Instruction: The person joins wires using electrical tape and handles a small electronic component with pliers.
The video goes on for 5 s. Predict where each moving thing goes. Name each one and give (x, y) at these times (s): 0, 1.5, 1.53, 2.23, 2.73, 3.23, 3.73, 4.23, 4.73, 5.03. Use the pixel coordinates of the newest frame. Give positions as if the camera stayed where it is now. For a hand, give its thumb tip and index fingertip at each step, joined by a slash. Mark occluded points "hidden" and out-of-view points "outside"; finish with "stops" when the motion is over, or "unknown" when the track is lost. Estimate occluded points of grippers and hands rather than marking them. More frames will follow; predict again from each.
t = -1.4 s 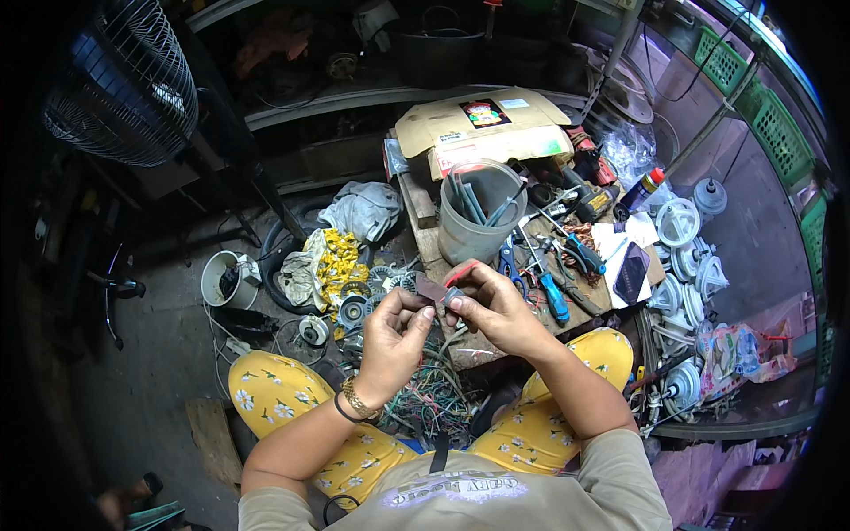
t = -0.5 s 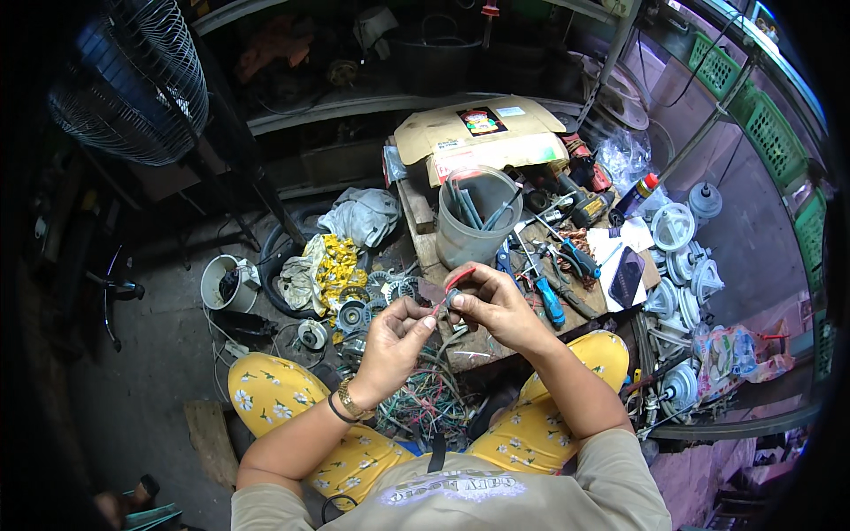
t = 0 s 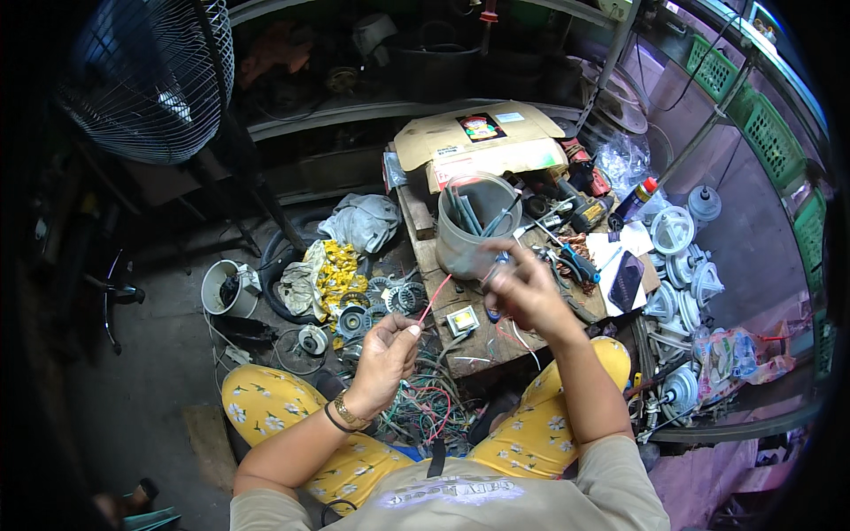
red insulated wire: (430, 304) (451, 359) (449, 355) (442, 330) (453, 321) (454, 315) (450, 310) (445, 309) (446, 304) (448, 301)
red-handled utility knife: (499, 272) (557, 240) (563, 234) (505, 308) (493, 314) (487, 320) (487, 314) (495, 303) (496, 300) (488, 307)
left hand: (418, 327)/(417, 331) (441, 364)/(447, 371) (438, 361)/(444, 368) (440, 341)/(439, 327) (450, 322)/(455, 320) (452, 319)/(454, 312) (445, 311)/(448, 311) (438, 305)/(442, 302) stops
right hand: (492, 278)/(485, 249) (543, 231)/(542, 222) (548, 230)/(544, 220) (470, 297)/(476, 306) (464, 305)/(471, 303) (471, 314)/(474, 302) (460, 308)/(467, 307) (463, 300)/(464, 299) (464, 299)/(464, 294) (455, 304)/(455, 298)

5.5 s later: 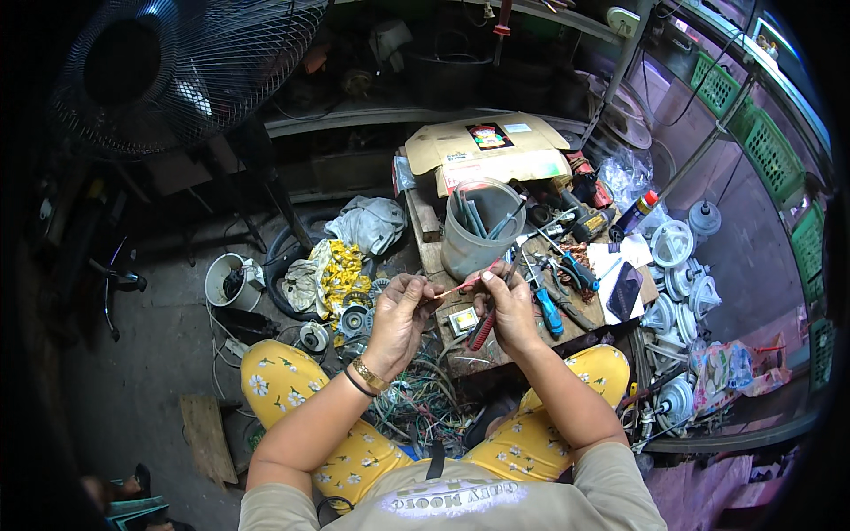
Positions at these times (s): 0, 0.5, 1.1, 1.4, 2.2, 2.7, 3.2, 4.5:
red insulated wire: (456, 288) (460, 295) (464, 290) (461, 294) (465, 294) (467, 291) (488, 307) (395, 360)
red-handled utility knife: (489, 316) (494, 311) (500, 315) (497, 319) (498, 316) (485, 318) (506, 306) (450, 387)
left hand: (416, 281)/(423, 284) (455, 305)/(451, 288) (443, 295)/(432, 267) (443, 310)/(448, 296) (449, 307)/(443, 299) (462, 311)/(450, 316) (469, 346)/(458, 360) (339, 324)/(337, 347)
right hand: (486, 272)/(488, 275) (468, 289)/(471, 291) (481, 282)/(484, 284) (477, 283)/(479, 286) (484, 276)/(484, 280) (475, 278)/(474, 283) (518, 256)/(510, 269) (421, 379)/(406, 367)

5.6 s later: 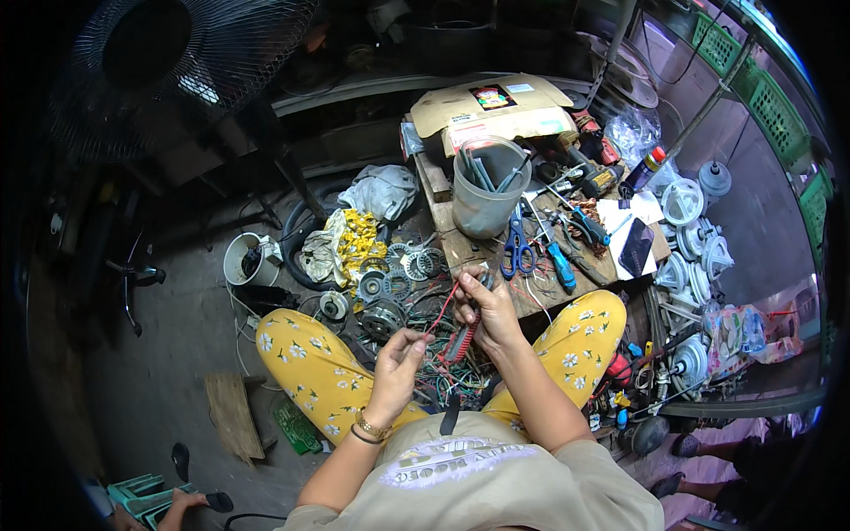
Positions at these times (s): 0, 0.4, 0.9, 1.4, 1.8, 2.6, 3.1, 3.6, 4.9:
red insulated wire: (441, 313) (435, 296) (386, 297) (391, 281) (386, 283) (390, 291) (425, 297) (427, 300) (431, 313)
red-handled utility knife: (470, 323) (458, 278) (422, 306) (412, 313) (414, 315) (423, 312) (413, 317) (414, 321) (432, 335)
left hand: (424, 341)/(429, 339) (421, 344)/(422, 341) (393, 302)/(392, 300) (390, 299)/(393, 303) (390, 296)/(396, 301) (380, 301)/(392, 301) (405, 321)/(401, 325) (403, 329)/(400, 330) (414, 349)/(413, 354)
right hand: (464, 274)/(462, 277) (446, 248)/(447, 251) (426, 315)/(424, 300) (413, 321)/(413, 323) (417, 322)/(414, 323) (428, 313)/(423, 313) (417, 318)/(410, 309) (419, 324)/(413, 315) (434, 332)/(428, 328)

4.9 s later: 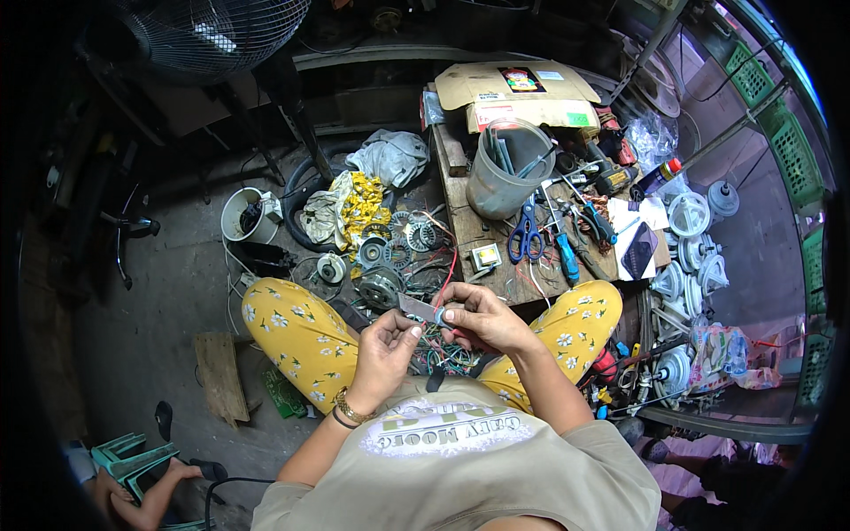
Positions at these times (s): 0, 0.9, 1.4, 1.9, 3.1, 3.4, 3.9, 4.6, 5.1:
red insulated wire: (441, 292) (433, 308) (442, 294) (443, 299) (467, 315) (420, 275) (429, 282) (423, 268) (402, 265)
red-handled utility knife: (445, 317) (450, 306) (462, 284) (464, 295) (548, 274) stops
left hand: (421, 327)/(419, 331) (413, 336)/(411, 341) (430, 320)/(432, 322) (422, 315)/(426, 321) (440, 323)/(437, 328) (406, 302)/(406, 306) (420, 294)/(412, 282) (406, 250)/(414, 259) (363, 230)/(374, 234)
right hand: (443, 312)/(436, 307) (452, 298)/(445, 291) (461, 281)/(454, 278) (462, 296)/(452, 284) (498, 202)/(495, 205) (474, 249)/(470, 243) (433, 261)/(430, 260) (432, 261)/(432, 269) (472, 253)/(467, 243)

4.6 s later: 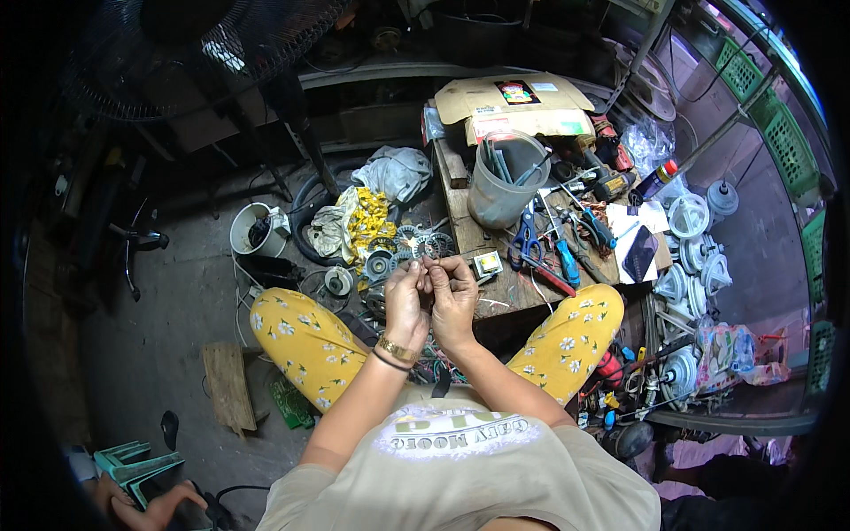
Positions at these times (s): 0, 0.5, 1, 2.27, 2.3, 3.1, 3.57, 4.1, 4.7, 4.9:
red insulated wire: (426, 273) (406, 272) (394, 264) (409, 254) (409, 256) (393, 264) (388, 272) (424, 273) (424, 279) (440, 264)
left hand: (409, 258)/(418, 266) (369, 240)/(379, 243) (368, 243)/(378, 244) (404, 248)/(415, 248) (402, 247)/(414, 248) (375, 239)/(390, 237) (360, 236)/(372, 238) (368, 258)/(386, 275) (403, 271)/(420, 282) (416, 276)/(425, 300)
right hand: (434, 266)/(434, 273) (473, 259)/(468, 250) (415, 294)/(427, 261) (417, 270)/(420, 270) (416, 268)/(419, 269) (407, 263)/(399, 268) (394, 289)/(391, 287) (427, 284)/(420, 287) (428, 306)/(418, 310) (438, 273)/(414, 281)

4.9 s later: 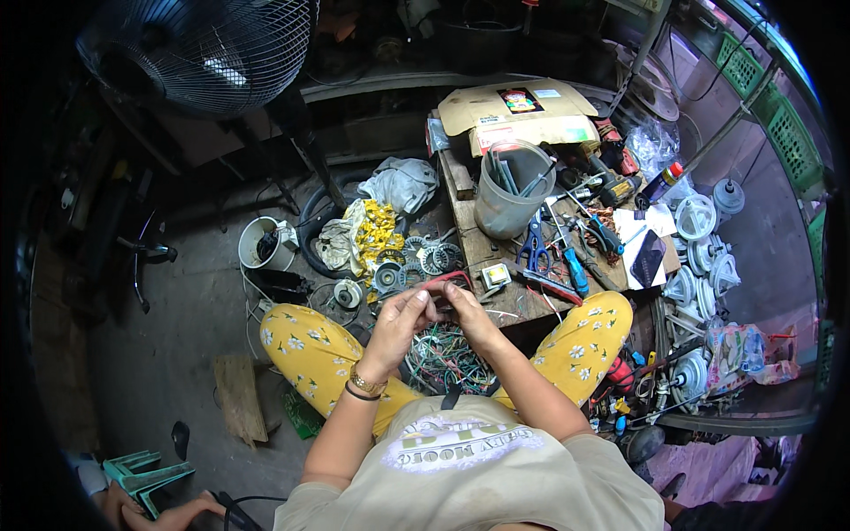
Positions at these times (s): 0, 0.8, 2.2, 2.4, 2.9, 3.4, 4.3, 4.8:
red insulated wire: (448, 277) (467, 284) (501, 288) (490, 288) (469, 300) (453, 303) (455, 313) (462, 313)
red-handled utility knife: (549, 285) (549, 285) (549, 285) (549, 285) (549, 285) (549, 290) (488, 315) (497, 308)
left hand: (424, 291)/(434, 314) (434, 313)/(440, 318) (457, 339)/(457, 308) (483, 336)/(474, 307) (446, 329)/(445, 325) (447, 323)/(451, 316) (448, 327)/(454, 332) (445, 333)/(445, 332)
right hand: (446, 286)/(423, 294) (520, 252)/(491, 262) (513, 254)/(495, 265) (506, 253)/(488, 266) (504, 258)/(493, 263) (540, 282)/(543, 269) (476, 301)/(468, 296) (479, 294)/(475, 298)

